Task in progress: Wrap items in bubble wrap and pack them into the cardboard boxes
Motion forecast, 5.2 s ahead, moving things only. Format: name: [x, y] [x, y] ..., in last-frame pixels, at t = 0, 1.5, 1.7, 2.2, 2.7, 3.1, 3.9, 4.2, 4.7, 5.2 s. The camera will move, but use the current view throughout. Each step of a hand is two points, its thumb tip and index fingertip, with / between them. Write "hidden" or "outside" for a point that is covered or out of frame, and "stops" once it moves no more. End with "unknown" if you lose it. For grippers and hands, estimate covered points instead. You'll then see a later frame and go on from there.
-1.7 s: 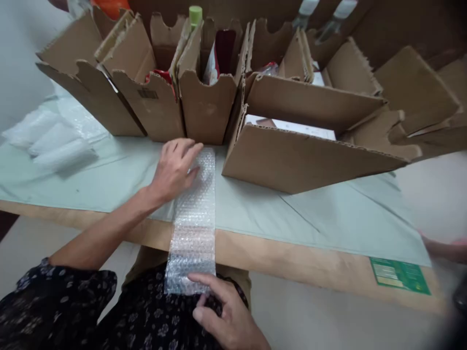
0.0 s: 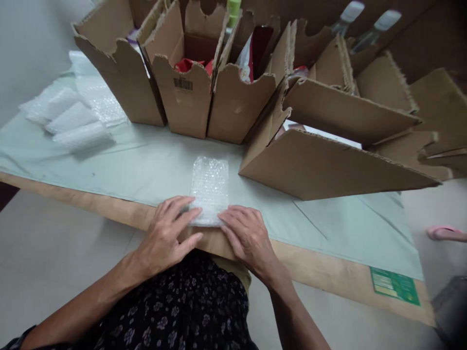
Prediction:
bubble wrap strip: [210, 193] [203, 222] [206, 245] [327, 230] [363, 156] [375, 186] [400, 252] stops
cardboard box with white carton: [333, 148] [333, 148] [333, 148] [333, 148] [333, 148] [333, 148] [316, 192] [267, 138] [285, 184] [458, 267]
left hand: [197, 226]/[202, 210] [195, 234]/[196, 212] [212, 254]/[214, 241] [225, 222]/[227, 201] [229, 207]/[236, 205] [228, 208]/[235, 206] [237, 223]/[229, 186] [209, 180]/[191, 139] [206, 214]/[190, 166] [298, 222]/[300, 180]
right hand: [223, 222]/[214, 216] [218, 234]/[212, 221] [226, 266]/[232, 230] [396, 252]/[408, 230] [400, 150]/[385, 150] [400, 155]/[377, 158] [323, 240]/[345, 214] [290, 200]/[325, 160] [291, 236]/[308, 211] [364, 294]/[404, 284]

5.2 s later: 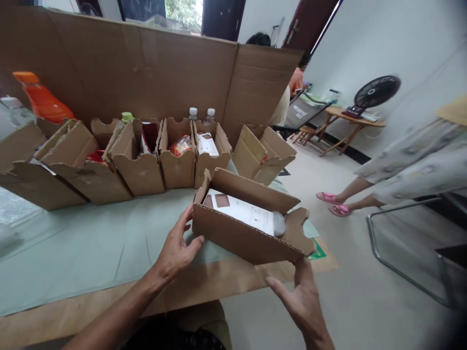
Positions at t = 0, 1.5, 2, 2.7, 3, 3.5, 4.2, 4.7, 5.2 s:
cardboard box with white carton: [248, 222] [264, 193] [249, 170] [234, 161] stops
cardboard box with white carton: [211, 149] [211, 149] [211, 149] [211, 149] [211, 149] [230, 188] [194, 199] [176, 182] [167, 189]
left hand: [201, 234]/[194, 203] [241, 233]/[235, 201] [233, 224]/[231, 204] [229, 228]/[234, 215] [231, 228]/[235, 216] [190, 238]/[192, 222] [161, 222]/[154, 206] [143, 228]/[138, 208] [36, 286]/[45, 271]
right hand: [266, 266]/[283, 244] [246, 235]/[285, 223] unknown

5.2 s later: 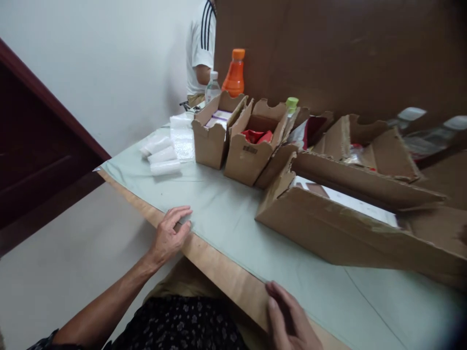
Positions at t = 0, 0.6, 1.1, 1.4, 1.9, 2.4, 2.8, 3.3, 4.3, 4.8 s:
bubble wrap strip: [166, 168] [173, 189] [229, 293] [225, 298] [235, 324] [259, 285] [259, 251] [252, 250] [241, 280] [223, 260]
left hand: [187, 221]/[192, 214] [163, 190]/[165, 187] [201, 313]/[227, 276] [215, 334]/[229, 304] [205, 343]/[234, 305] [198, 254]/[195, 241] [209, 222]/[211, 208] [241, 253]/[248, 249] [205, 204]/[203, 201] [208, 269]/[224, 246]
right hand: [272, 302]/[271, 287] [234, 282]/[234, 268] [237, 312]/[254, 283] [272, 345]/[276, 297] outside/[277, 320] outside [346, 320]/[344, 306] [257, 269]/[252, 248] [304, 336]/[298, 303] [236, 327]/[225, 303]

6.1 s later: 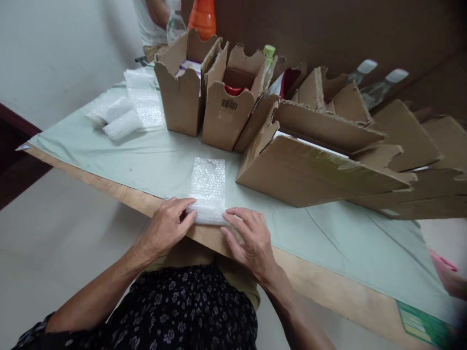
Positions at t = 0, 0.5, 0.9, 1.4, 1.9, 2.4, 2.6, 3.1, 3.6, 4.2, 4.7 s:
bubble wrap strip: [208, 193] [206, 198] [205, 190] [209, 220] [218, 220] [366, 223] outside [330, 129] [289, 136] [270, 158] [269, 153]
cardboard box with white carton: [312, 162] [312, 162] [312, 162] [312, 162] [312, 162] [313, 160] [310, 165] [310, 171] stops
left hand: [193, 210]/[197, 201] [195, 212]/[201, 207] [188, 200]/[185, 186] [214, 218]/[211, 208] [227, 217]/[218, 211] [285, 159]/[294, 143] [273, 170]/[284, 165] [265, 175]/[279, 168] [263, 178]/[278, 170] [267, 175]/[277, 167] [267, 167]/[274, 161]
right hand: [223, 223]/[216, 212] [221, 219]/[215, 208] [216, 208]/[209, 200] [229, 223]/[232, 208] [241, 238]/[240, 217] [432, 242]/[440, 212] outside [365, 117]/[343, 110] [304, 112]/[293, 116] [275, 133]/[269, 134] [284, 141]/[271, 147]

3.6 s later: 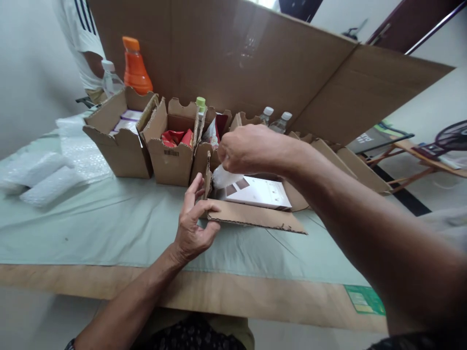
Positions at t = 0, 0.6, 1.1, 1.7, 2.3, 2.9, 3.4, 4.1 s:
bubble wrap strip: [225, 176] [218, 191] [216, 188] [256, 260] stops
cardboard box with white carton: [252, 199] [253, 201] [253, 199] [249, 193] [182, 218] [292, 257] [290, 258] [310, 264]
left hand: [212, 217]/[220, 211] [214, 215]/[219, 208] [212, 207]/[216, 201] [215, 207]/[204, 184] [157, 249]/[140, 231] [231, 286]/[222, 247] [236, 304]/[221, 262] [272, 335]/[262, 277]
right hand: [228, 160]/[223, 160] [214, 173]/[212, 171] [222, 179]/[215, 184] [295, 220]/[298, 205] [244, 253]/[240, 233] [303, 289]/[308, 270] [313, 278]/[317, 263] [333, 270]/[331, 248]

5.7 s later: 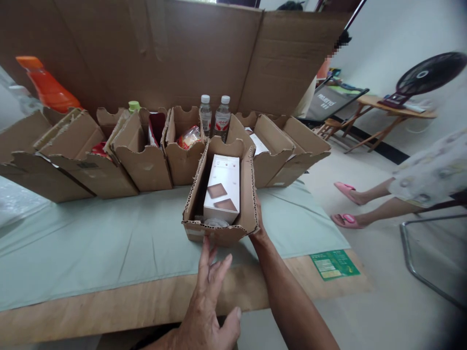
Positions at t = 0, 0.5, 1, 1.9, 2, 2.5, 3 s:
cardboard box with white carton: [223, 193] [231, 180] [233, 163] [223, 150] stops
cardboard box with snack bag: [185, 147] [185, 147] [185, 147] [185, 147] [185, 147] [182, 158] [244, 237]
left hand: [223, 304]/[229, 258] [238, 276]/[242, 234] [238, 239]/[239, 209] [174, 252]/[182, 236] [153, 258]/[160, 243] [140, 262]/[147, 252] [149, 255]/[140, 222]

